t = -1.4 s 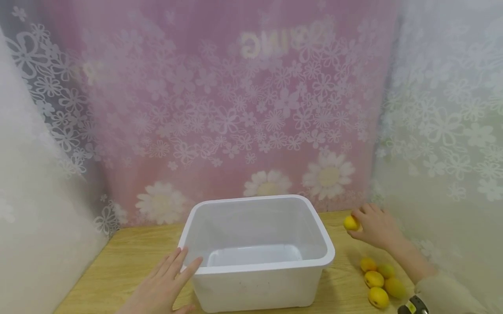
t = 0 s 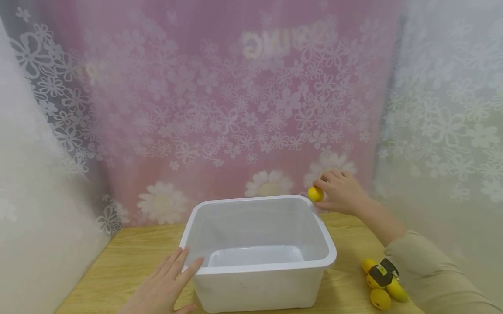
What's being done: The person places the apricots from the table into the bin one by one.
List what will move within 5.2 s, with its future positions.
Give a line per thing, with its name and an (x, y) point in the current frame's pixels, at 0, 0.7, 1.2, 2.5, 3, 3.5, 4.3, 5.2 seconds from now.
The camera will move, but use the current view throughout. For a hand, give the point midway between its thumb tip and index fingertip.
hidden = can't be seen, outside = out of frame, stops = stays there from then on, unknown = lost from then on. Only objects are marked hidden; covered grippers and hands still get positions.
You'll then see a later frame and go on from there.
yellow apricot: (315, 194) (300, 200) (291, 252) stops
yellow apricot with dark tip: (380, 299) (380, 299) (380, 299) (380, 299) (380, 299) (380, 299) (380, 298) (362, 254)
right hand: (319, 196) (304, 201) (307, 200) (364, 243) (381, 279) (381, 295) (379, 297) (361, 254)

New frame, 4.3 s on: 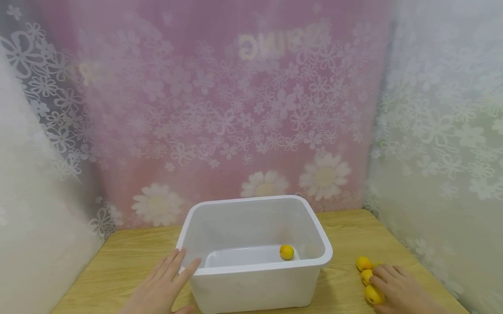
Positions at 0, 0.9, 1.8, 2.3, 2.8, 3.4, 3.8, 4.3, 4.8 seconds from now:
yellow apricot with dark tip: (374, 295) (357, 251) (335, 205) (316, 196) (303, 198) (260, 252) hidden hidden hidden
right hand: (373, 294) (356, 252) (338, 206) (320, 198) (307, 200) (306, 198) (317, 201) (335, 208) (356, 224)

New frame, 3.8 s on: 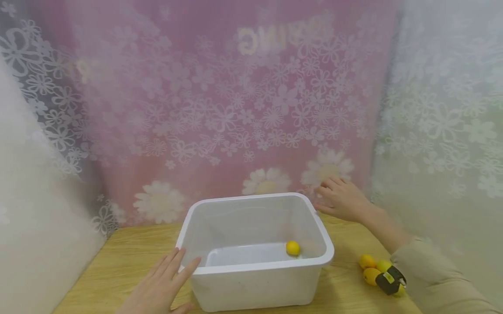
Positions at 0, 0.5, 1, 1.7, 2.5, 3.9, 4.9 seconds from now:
yellow apricot with dark tip: (372, 276) (372, 276) (372, 276) (372, 276) (373, 277) (366, 265) (342, 215)
right hand: (318, 199) (338, 206) (358, 223) (376, 255) (376, 278) (366, 267) (344, 216)

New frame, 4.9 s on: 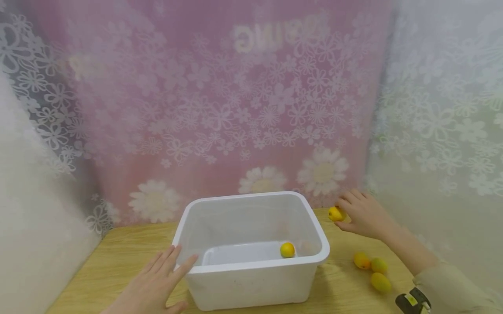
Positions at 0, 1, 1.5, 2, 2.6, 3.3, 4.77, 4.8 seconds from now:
yellow apricot with dark tip: (337, 214) (311, 194) (298, 195) (208, 265) stops
right hand: (339, 214) (314, 195) (302, 196) (302, 195) (325, 201) (352, 219) (361, 255) (361, 255)

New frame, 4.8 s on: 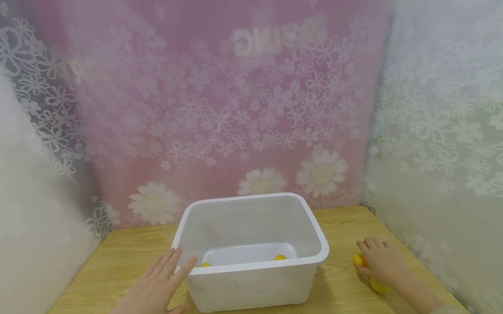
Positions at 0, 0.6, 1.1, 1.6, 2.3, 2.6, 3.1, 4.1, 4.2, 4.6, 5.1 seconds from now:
orange-yellow apricot: (360, 261) (360, 261) (360, 261) (356, 248) (346, 223) (343, 214) (329, 201) (301, 194) (299, 195) (292, 197) (294, 251)
right hand: (361, 256) (362, 262) (363, 262) (360, 250) (345, 223) (342, 214) (333, 201) (306, 197) (304, 198) (298, 200) (299, 199)

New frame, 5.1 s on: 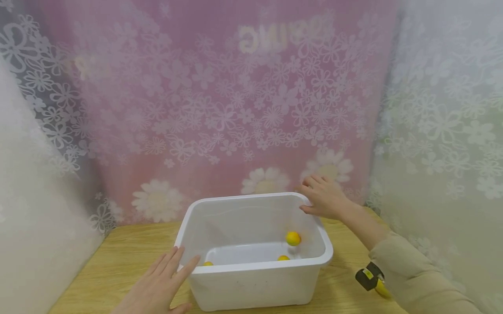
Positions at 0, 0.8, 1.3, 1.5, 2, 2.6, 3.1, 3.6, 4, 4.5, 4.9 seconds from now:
oval yellow apricot: (384, 288) (384, 288) (384, 288) (384, 288) (384, 288) (384, 285) (386, 286) (381, 271) (372, 256) (360, 240) (351, 226)
right hand: (304, 199) (344, 212) (364, 231) (368, 239) (377, 265) (381, 284) (380, 284) (379, 274) (370, 258) (361, 240) (352, 227)

